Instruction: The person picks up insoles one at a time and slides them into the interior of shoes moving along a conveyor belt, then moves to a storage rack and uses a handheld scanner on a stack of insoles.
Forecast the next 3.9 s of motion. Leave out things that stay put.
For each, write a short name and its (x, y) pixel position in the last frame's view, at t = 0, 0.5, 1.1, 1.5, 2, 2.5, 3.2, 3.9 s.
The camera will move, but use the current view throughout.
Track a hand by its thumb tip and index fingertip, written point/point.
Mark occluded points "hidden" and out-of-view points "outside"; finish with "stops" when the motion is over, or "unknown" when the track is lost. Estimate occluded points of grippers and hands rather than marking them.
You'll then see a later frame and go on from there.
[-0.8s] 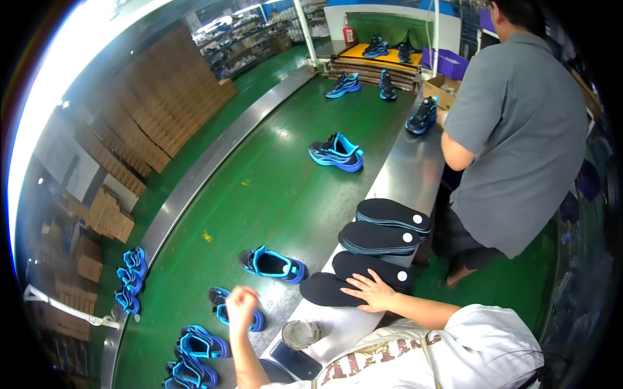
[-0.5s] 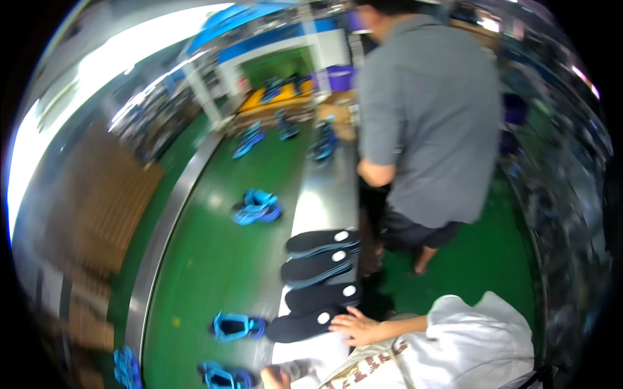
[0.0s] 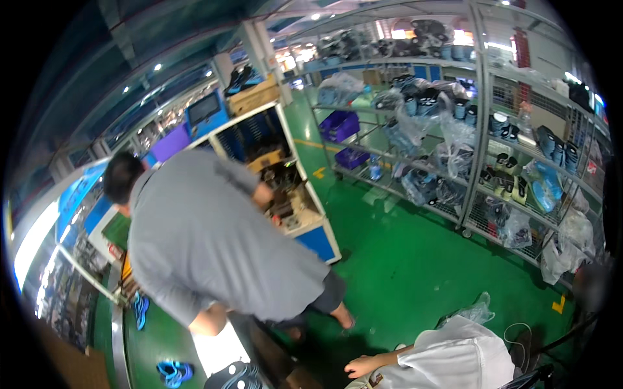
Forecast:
left hand: (290, 372)/(284, 370) (380, 308)/(377, 305) (395, 233)/(395, 234) (505, 153)/(507, 154) (520, 148)/(521, 139) (521, 148)/(519, 144) (523, 137)/(521, 141) (524, 139)/(523, 144)
right hand: (350, 376)/(348, 372) (471, 315)/(473, 316) (476, 308)/(478, 310) (528, 180)/(530, 175) (526, 153)/(533, 143) (526, 150)/(534, 143) (529, 147)/(533, 146) (531, 151)/(531, 150)

